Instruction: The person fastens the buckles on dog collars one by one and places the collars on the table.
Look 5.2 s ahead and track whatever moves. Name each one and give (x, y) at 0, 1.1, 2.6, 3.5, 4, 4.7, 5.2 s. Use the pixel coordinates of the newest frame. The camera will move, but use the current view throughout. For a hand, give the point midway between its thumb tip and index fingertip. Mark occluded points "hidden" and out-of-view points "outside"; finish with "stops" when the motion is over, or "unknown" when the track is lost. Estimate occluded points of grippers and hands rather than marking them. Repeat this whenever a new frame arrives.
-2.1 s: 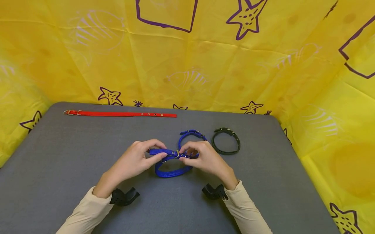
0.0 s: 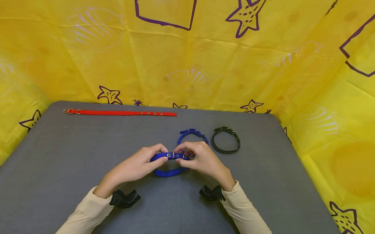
right hand: (173, 158) (173, 157) (175, 157) (172, 150) (176, 150) (177, 154) (174, 155)

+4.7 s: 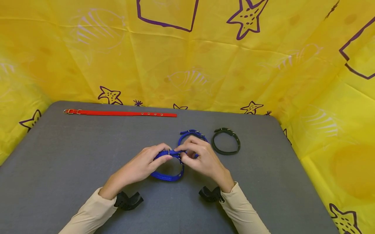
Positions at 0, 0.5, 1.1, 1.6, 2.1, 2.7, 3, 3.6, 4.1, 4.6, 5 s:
blue dog collar: (168, 165) (167, 163) (167, 161) (174, 165) (176, 166) (172, 162) (167, 159) (161, 152) (157, 149) stops
left hand: (170, 158) (169, 157) (165, 152) (165, 156) (166, 157) (159, 152) (154, 148) (146, 142) (142, 137) (135, 133) (127, 127)
right hand: (177, 154) (175, 155) (174, 156) (180, 154) (178, 155) (182, 153) (179, 155) (171, 149) (163, 150) (162, 141) (165, 129)

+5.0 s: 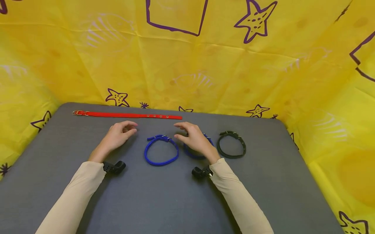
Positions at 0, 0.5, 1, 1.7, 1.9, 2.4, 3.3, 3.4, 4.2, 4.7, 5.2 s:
red dog collar: (127, 115) (127, 115) (127, 115) (129, 121) (130, 122) (133, 126) (145, 131) (146, 131) (151, 129) (159, 127) (170, 135)
left hand: (133, 128) (127, 121) (128, 116) (129, 122) (125, 122) (125, 127) (110, 134) (109, 135) (108, 136) (113, 132) (122, 136)
right hand: (171, 131) (171, 121) (170, 121) (173, 127) (174, 127) (176, 125) (192, 122) (193, 123) (196, 123) (207, 120) (219, 117)

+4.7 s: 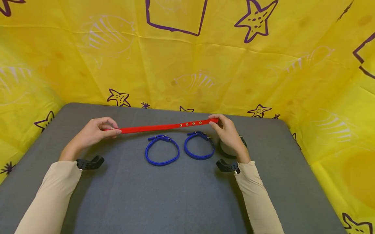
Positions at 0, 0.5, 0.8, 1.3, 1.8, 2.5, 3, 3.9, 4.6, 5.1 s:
red dog collar: (159, 127) (170, 135) (175, 141) (181, 149) (183, 152) (183, 135) (177, 137) (178, 149) (182, 170) (179, 177)
left hand: (114, 132) (123, 136) (127, 139) (134, 138) (131, 136) (124, 132) (123, 133) (139, 141) (147, 146) (156, 150)
right hand: (208, 120) (219, 117) (223, 120) (228, 122) (235, 122) (249, 118) (239, 120) (217, 133) (205, 136) (199, 139)

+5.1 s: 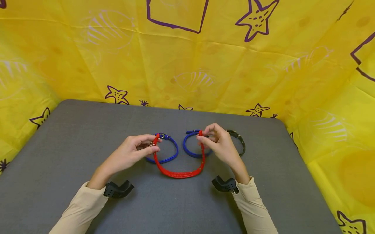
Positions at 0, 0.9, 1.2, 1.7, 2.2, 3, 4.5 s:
left hand: (156, 148) (159, 148) (163, 152) (166, 159) (168, 160) (169, 167) (171, 157)
right hand: (199, 138) (183, 154) (179, 158) (178, 158) (180, 160) (179, 165) (177, 160)

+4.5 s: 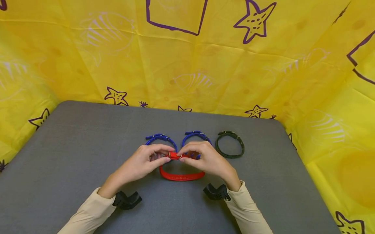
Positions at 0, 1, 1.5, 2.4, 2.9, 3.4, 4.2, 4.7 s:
left hand: (170, 158) (159, 157) (168, 161) (167, 161) (163, 161) (166, 163) (164, 159) (164, 160)

